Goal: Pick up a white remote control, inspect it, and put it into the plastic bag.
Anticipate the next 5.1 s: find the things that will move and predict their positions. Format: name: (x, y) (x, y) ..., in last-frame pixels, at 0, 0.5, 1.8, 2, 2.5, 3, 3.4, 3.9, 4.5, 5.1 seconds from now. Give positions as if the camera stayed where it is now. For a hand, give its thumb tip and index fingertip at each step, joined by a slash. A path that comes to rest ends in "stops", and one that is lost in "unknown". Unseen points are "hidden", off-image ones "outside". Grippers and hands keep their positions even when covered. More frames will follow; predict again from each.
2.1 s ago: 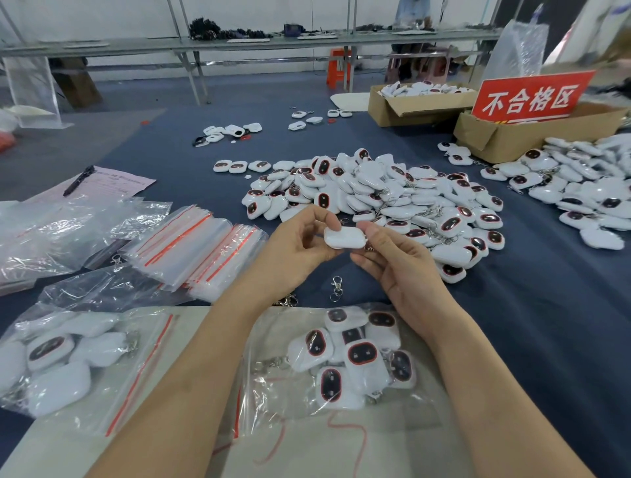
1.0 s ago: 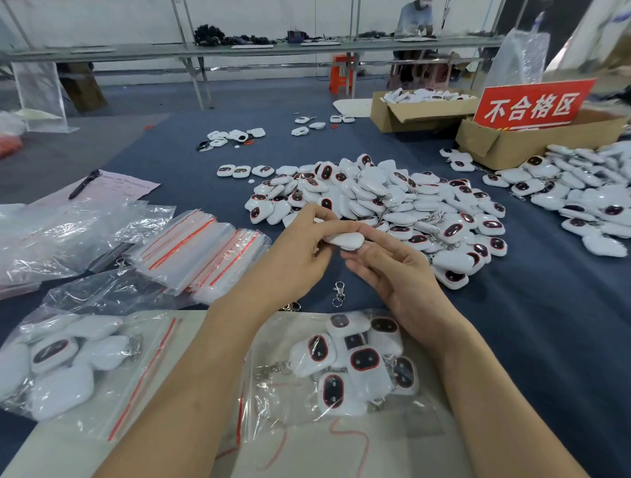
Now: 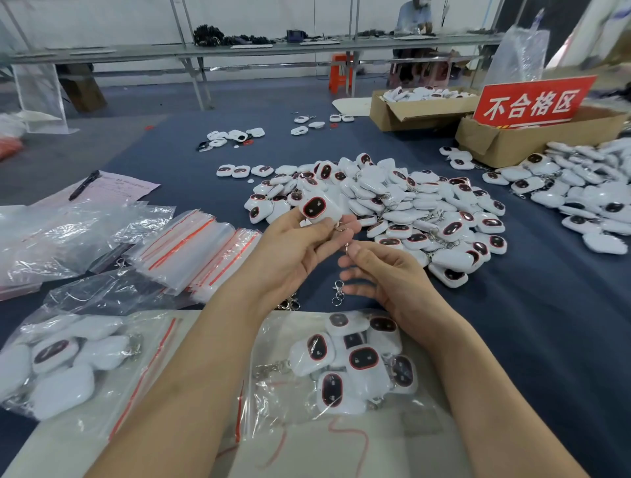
white keychain remote control: (320, 209) (246, 248) (291, 409) stops
white keychain remote control: hidden (320, 224) (320, 224) (320, 224) (320, 224) (313, 222) (307, 221) (300, 219) (335, 223) (336, 219)
left hand: (331, 223)/(340, 213) (238, 257)/(251, 279) (252, 385)/(258, 418) (237, 357)/(243, 377) (299, 249)/(302, 250) (343, 238)/(332, 212) (325, 228)/(321, 215) (301, 215)/(298, 207) (333, 218)/(331, 204) (334, 213)/(334, 207)
right hand: (353, 246)/(338, 247) (363, 237)/(349, 235) (332, 245)/(302, 238) (382, 226)/(356, 211) (382, 231)/(364, 223) (365, 247)/(358, 235) (369, 258)/(352, 244) (372, 240)/(357, 234) (345, 222)/(341, 210) (344, 222)/(341, 214)

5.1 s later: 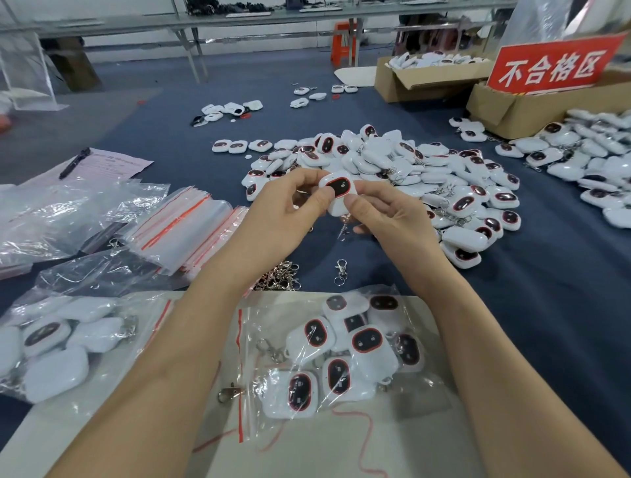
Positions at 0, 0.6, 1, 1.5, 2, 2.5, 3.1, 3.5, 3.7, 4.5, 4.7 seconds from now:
white keychain remote control: (338, 192) (339, 205) (340, 206) (342, 208) (338, 204) (337, 198) (336, 199) (333, 202) (337, 197) (319, 210) (319, 208)
left hand: (336, 186)/(336, 180) (331, 200)/(338, 197) (329, 201)/(340, 191) (332, 205)/(342, 194) (341, 214)/(350, 186) (333, 205)/(336, 184) (333, 209)/(349, 189) (332, 213)/(328, 173) (331, 202)/(337, 190) (336, 221)/(322, 210) (332, 222)/(325, 208)
right hand: (347, 196)/(344, 188) (346, 195)/(339, 194) (350, 198)/(339, 196) (352, 198)/(344, 200) (349, 196)/(341, 199) (350, 195)/(341, 197) (344, 202)/(342, 179) (345, 216)/(342, 182) (347, 203)/(345, 175) (333, 217)/(331, 196) (335, 216)/(334, 192)

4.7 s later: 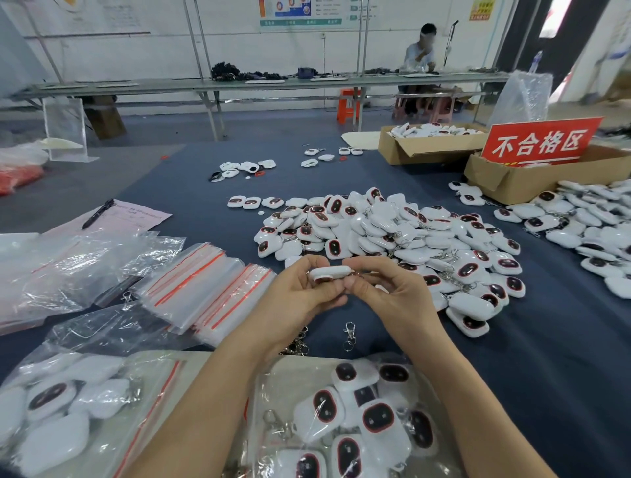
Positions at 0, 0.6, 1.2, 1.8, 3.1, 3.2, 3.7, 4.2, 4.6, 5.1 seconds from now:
white keychain remote control: (329, 273) (324, 277) (257, 273) (220, 430) (331, 447) stops
white keychain remote control: hidden hidden (293, 271) (293, 271) (293, 271) (293, 271) (304, 264) (330, 280) (337, 282) (340, 283)
clear zip bag of remotes: (347, 421) (347, 421) (347, 421) (334, 438) (337, 422) (346, 423) stops
left hand: (342, 286)/(335, 273) (337, 288)/(322, 276) (254, 286)/(266, 291) (202, 425)/(231, 421) (210, 387)/(257, 397) (194, 355)/(234, 363) (318, 272)/(294, 258) (324, 280)/(337, 281) (332, 282)/(343, 274) (337, 287)/(343, 274)
right hand: (345, 281)/(345, 260) (367, 268)/(364, 249) (327, 285)/(309, 277) (267, 381)/(247, 393) (343, 291)/(315, 285) (364, 282)/(340, 274) (379, 283)/(364, 278) (353, 279)/(347, 267) (345, 283)/(341, 275) (345, 287)/(340, 273)

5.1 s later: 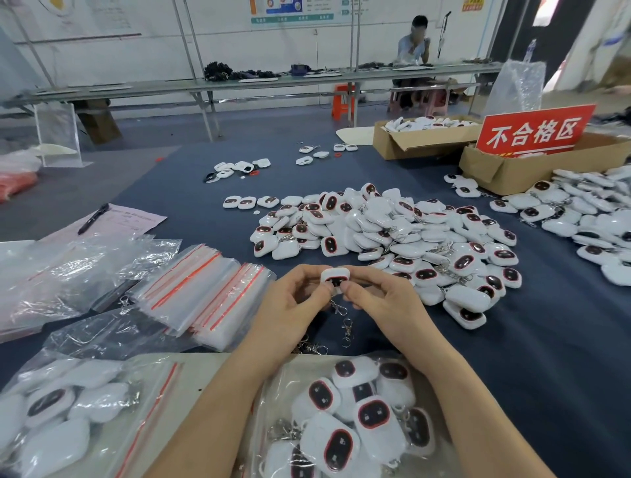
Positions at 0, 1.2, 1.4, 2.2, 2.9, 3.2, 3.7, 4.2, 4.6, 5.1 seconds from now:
left hand: (332, 284)/(338, 271) (331, 283)/(339, 270) (333, 287)/(340, 268) (334, 295)/(336, 275) (326, 280)/(328, 257) (319, 278)/(340, 273) (321, 277)/(346, 279) (322, 276)/(328, 259) (325, 291)/(336, 282) (331, 281)/(330, 267)
right hand: (341, 283)/(335, 269) (341, 280)/(334, 268) (341, 280)/(336, 267) (337, 284)/(333, 270) (339, 283)/(336, 272) (341, 283)/(337, 262) (351, 271)/(340, 274) (345, 280)/(340, 267) (349, 295)/(353, 288) (340, 288)/(346, 282)

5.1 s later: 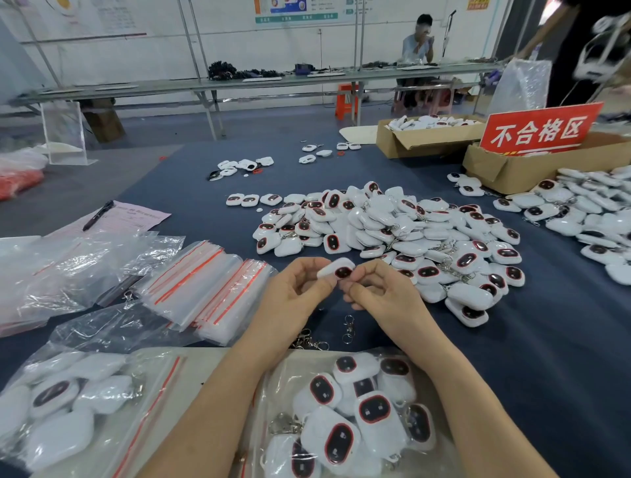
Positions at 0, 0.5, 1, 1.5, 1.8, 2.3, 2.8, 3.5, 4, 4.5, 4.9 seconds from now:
white keychain remote control: (336, 270) (248, 287) (209, 385) (278, 402) hidden hidden hidden hidden hidden hidden hidden
clear zip bag of remotes: (345, 414) (345, 414) (329, 412) (331, 411) (336, 406) (342, 398) (345, 396) (278, 319) (293, 336) (343, 381) (307, 384)
left hand: (333, 277)/(332, 264) (238, 281)/(253, 277) (191, 386)/(201, 371) (252, 411)/(260, 412) (260, 402)/(275, 418) (210, 402)/(250, 391) (252, 425)/(246, 459) (196, 272)/(203, 278) (204, 268)/(213, 273) (237, 375)/(242, 384) (217, 420)/(211, 455)
right hand: (342, 285)/(348, 279) (345, 283)/(328, 280) (267, 360)/(254, 384) (266, 355)/(253, 384) (265, 351)/(250, 380) (274, 338)/(271, 359) (273, 333)/(278, 346) (342, 220)/(323, 243) (346, 234)/(329, 261) (324, 257)/(310, 280) (263, 308)/(258, 324)

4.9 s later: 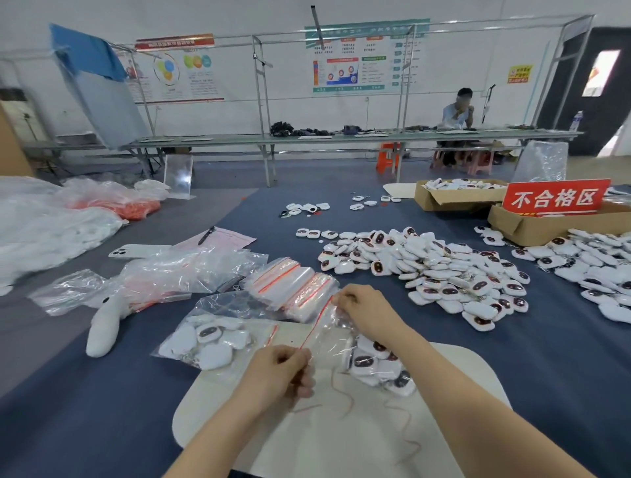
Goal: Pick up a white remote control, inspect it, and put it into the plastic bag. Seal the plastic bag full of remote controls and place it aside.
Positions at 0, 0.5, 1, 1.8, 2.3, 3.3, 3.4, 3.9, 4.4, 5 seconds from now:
clear zip bag of remotes: (361, 350) (354, 353) (359, 353) (367, 370) stops
left hand: (308, 356)/(308, 369) (297, 358)/(295, 369) (299, 338)/(299, 348) (333, 308)/(335, 322) (340, 311)/(337, 328) (348, 315)/(352, 313) (347, 316)/(353, 314) (349, 315)/(354, 315) (347, 317)/(350, 319) (349, 318)/(349, 321)
right hand: (336, 296)/(333, 306) (328, 298)/(328, 310) (335, 304)/(337, 316) (364, 308)/(363, 307) (363, 309)/(363, 304) (362, 310)/(362, 303) (361, 311)/(361, 303) (364, 312)/(363, 296) (361, 313)/(362, 292) (365, 309)/(365, 290)

